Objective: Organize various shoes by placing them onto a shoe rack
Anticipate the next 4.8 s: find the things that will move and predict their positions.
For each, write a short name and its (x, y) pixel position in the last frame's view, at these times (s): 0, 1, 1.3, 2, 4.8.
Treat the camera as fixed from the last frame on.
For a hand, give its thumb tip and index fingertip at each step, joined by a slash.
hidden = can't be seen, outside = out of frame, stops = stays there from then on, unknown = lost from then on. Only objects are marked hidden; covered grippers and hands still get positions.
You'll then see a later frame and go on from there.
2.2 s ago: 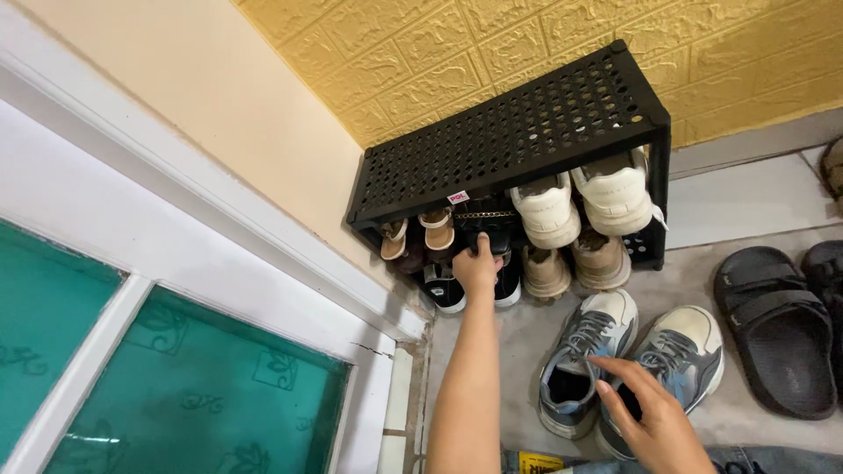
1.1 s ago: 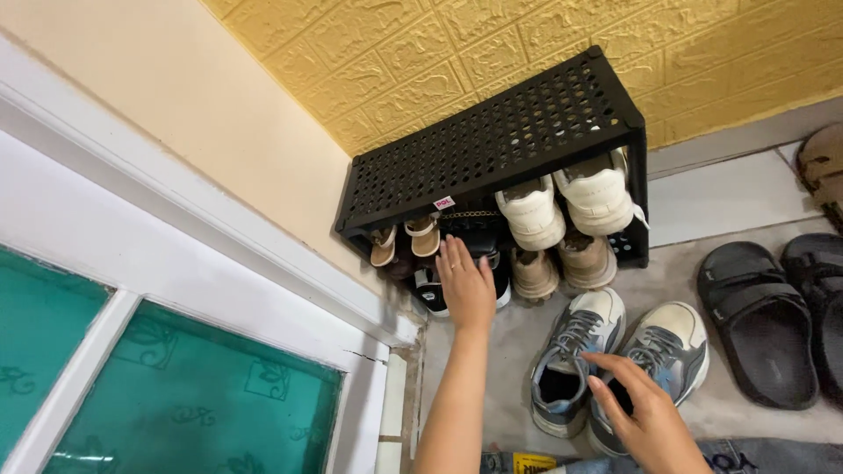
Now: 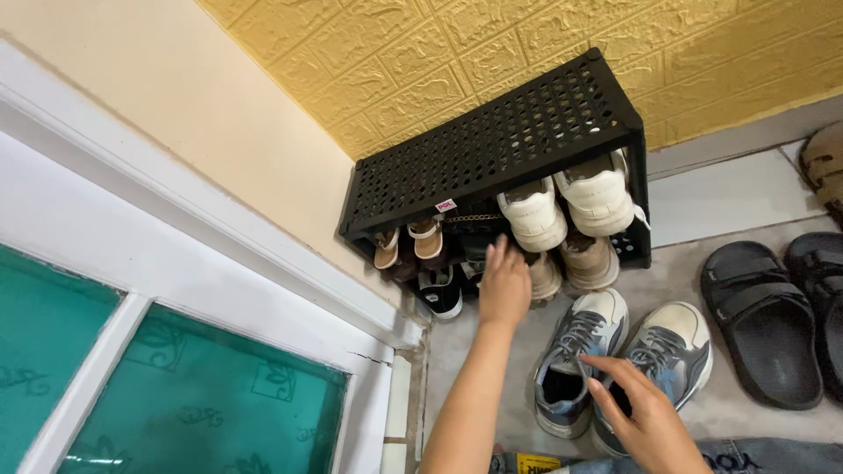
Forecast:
blue-gray sneaker: (580, 358) (580, 358) (580, 358) (577, 349) (554, 330)
blue-gray sneaker: (661, 361) (661, 361) (661, 361) (654, 381) outside
left hand: (528, 265)/(522, 254) (621, 367)/(639, 327) (674, 443)/(656, 370) (633, 456)/(619, 418) outside/(793, 457)
right hand: (591, 385)/(580, 360) (727, 375)/(633, 322) (687, 352)/(626, 335) (809, 328)/(778, 307) outside

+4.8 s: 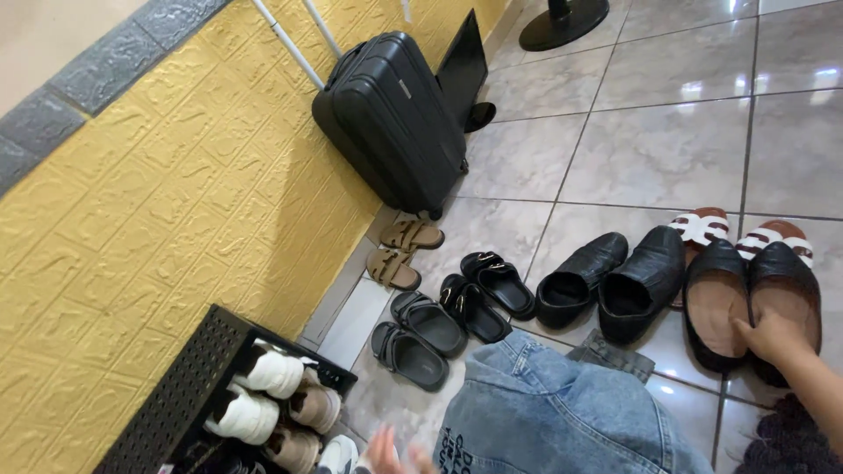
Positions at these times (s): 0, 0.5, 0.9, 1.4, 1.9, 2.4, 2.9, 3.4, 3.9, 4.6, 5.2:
blue-gray sneaker: (340, 457) (340, 457) (340, 457) (340, 457) (340, 457) (340, 457) (340, 457) (340, 457) (340, 457) (340, 457) outside
blue-gray sneaker: (364, 465) (364, 465) (364, 465) (364, 465) (364, 465) (364, 465) (364, 465) (364, 465) (364, 465) (364, 465) outside
black pointed flat shoe: (717, 304) (729, 319) (670, 281) (590, 271) (572, 279) (453, 286) (357, 402) (371, 424) (370, 425) (376, 421) (371, 429)
black pointed flat shoe: (784, 303) (794, 313) (729, 265) (636, 263) (626, 279) (493, 258) (392, 367) (394, 389) stops
left hand: (421, 427)/(404, 413) (608, 314)/(601, 300) (636, 320)/(623, 299) (626, 338)/(619, 325) (605, 328)/(602, 323) (489, 330)/(486, 320) (400, 430)/(396, 424) (410, 441)/(401, 437) (407, 428)/(405, 429) (421, 428)/(421, 422) outside
right hand: (729, 319)/(756, 318) (756, 335)/(773, 348) (698, 303)/(720, 314) (612, 285)/(632, 293) (652, 338)/(635, 318) (539, 309)/(521, 302) (444, 391)/(423, 392) (442, 410)/(436, 410) (434, 410)/(430, 414) (439, 426)/(423, 411) (435, 434)/(415, 423)

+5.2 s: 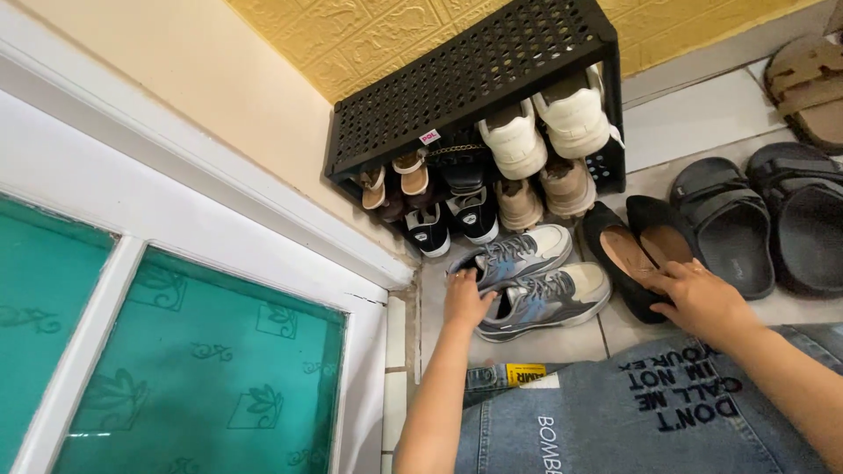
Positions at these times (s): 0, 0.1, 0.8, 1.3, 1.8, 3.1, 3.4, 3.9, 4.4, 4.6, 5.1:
blue-gray sneaker: (511, 257) (511, 258) (488, 286) (499, 293) (504, 295) (504, 298) (501, 291) (500, 295) stops
blue-gray sneaker: (544, 300) (544, 301) (541, 294) (561, 287) (562, 272) (557, 277) (550, 290) stops
black pointed flat shoe: (663, 241) (664, 242) (664, 244) (679, 256) stops
left hand: (497, 292)/(477, 277) (499, 293)/(480, 283) (506, 305)/(500, 323) (525, 314)/(523, 316) (545, 335)/(514, 314) (502, 311)/(499, 309) (500, 301)/(501, 298) (490, 304)/(489, 298) (521, 358)/(520, 341) (535, 362)/(522, 341) (530, 351)/(522, 336)
right hand: (654, 310)/(643, 282) (655, 311)/(643, 280) (649, 307)/(643, 284) (622, 322)/(608, 289) (567, 335)/(572, 306) (568, 347)/(572, 306) (534, 361)/(520, 332) (536, 349)/(526, 344) (540, 344)/(525, 338) (545, 351)/(526, 335) (541, 344)/(526, 340)

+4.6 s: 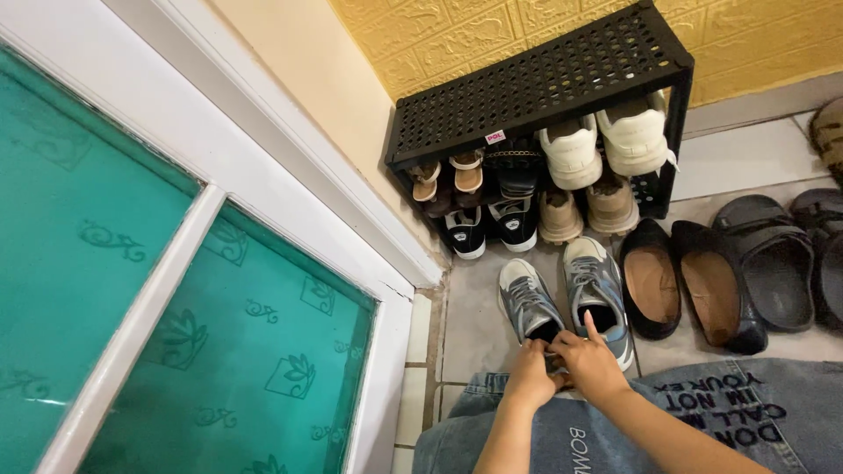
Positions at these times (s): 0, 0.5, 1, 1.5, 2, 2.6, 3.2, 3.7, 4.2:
blue-gray sneaker: (531, 309) (530, 309) (531, 307) (535, 293) (462, 221) (392, 88) (388, 105) (391, 120) (391, 120)
blue-gray sneaker: (597, 298) (597, 298) (597, 298) (597, 298) (597, 298) (597, 298) (597, 298) (597, 298) (567, 294)
left hand: (561, 374)/(548, 352) (556, 364)/(548, 347) (552, 363)/(545, 351) (545, 335)/(520, 313) (466, 301)/(445, 285) (399, 147)/(374, 134) (395, 128)/(360, 109) (570, 277)/(535, 250) (535, 343)/(529, 330)
right hand: (569, 366)/(551, 348) (568, 357)/(552, 352) (565, 352)/(553, 347) (538, 324)/(527, 320) (464, 324)/(452, 295) (421, 174)/(387, 140) (417, 172)/(391, 131) (559, 210)/(555, 182) (641, 334)/(642, 301)

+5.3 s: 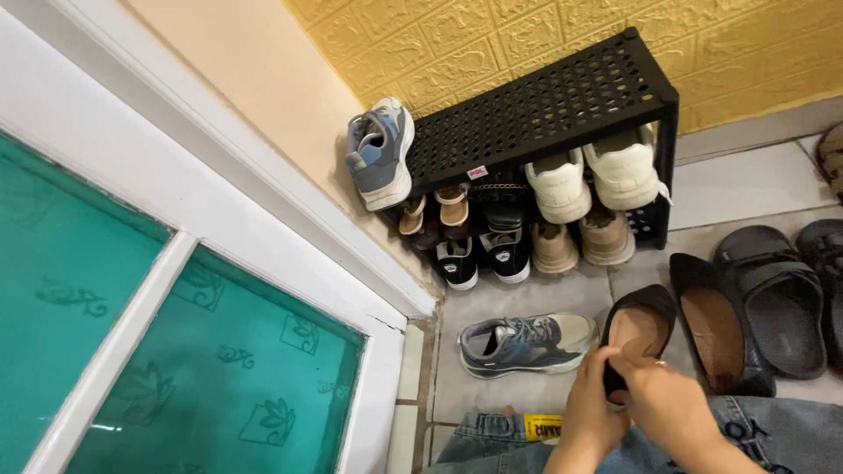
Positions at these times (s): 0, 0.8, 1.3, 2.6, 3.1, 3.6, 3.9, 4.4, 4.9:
black pointed flat shoe: (637, 336) (608, 337) (606, 341) (640, 321) stops
black pointed flat shoe: (715, 325) (710, 325) (689, 337) (701, 306) stops
left hand: (624, 412)/(620, 357) (609, 398)/(576, 380) (614, 396)/(579, 378) (724, 396)/(707, 329) (539, 338)/(529, 315) (499, 360)/(491, 350) (502, 365)/(492, 351) (499, 355)/(495, 354) (504, 357)/(483, 338)
right hand: (628, 396)/(617, 365) (703, 346)/(767, 347) (709, 352)/(722, 359) (681, 309)/(608, 312) (724, 282)/(669, 278) (709, 293)/(673, 289) (702, 295)/(670, 291) (696, 300)/(667, 296) (698, 303)/(670, 300)

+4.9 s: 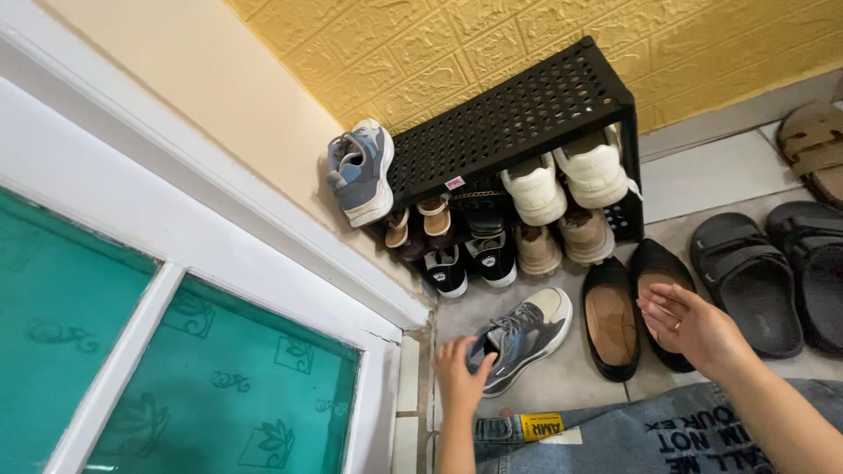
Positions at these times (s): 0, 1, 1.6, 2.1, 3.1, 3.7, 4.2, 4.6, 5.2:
blue-gray sneaker: (519, 338) (547, 342) (556, 337) (557, 335) (579, 332) (602, 319) (593, 324) (586, 329) (529, 354)
left hand: (499, 356)/(477, 340) (575, 375)/(546, 365) (580, 391)/(561, 368) (560, 353)/(548, 338) (525, 317)/(528, 307) (543, 356)/(533, 315) (492, 349)/(493, 306) (499, 335)/(493, 313) (436, 312)/(452, 306)
right hand: (676, 289)/(651, 289) (613, 332)/(603, 323) (592, 393)/(575, 354) (585, 392)/(581, 365) (612, 364)/(615, 313) (663, 330)/(648, 297) (680, 341)/(660, 295) (668, 344)/(647, 297) (655, 386)/(624, 333)

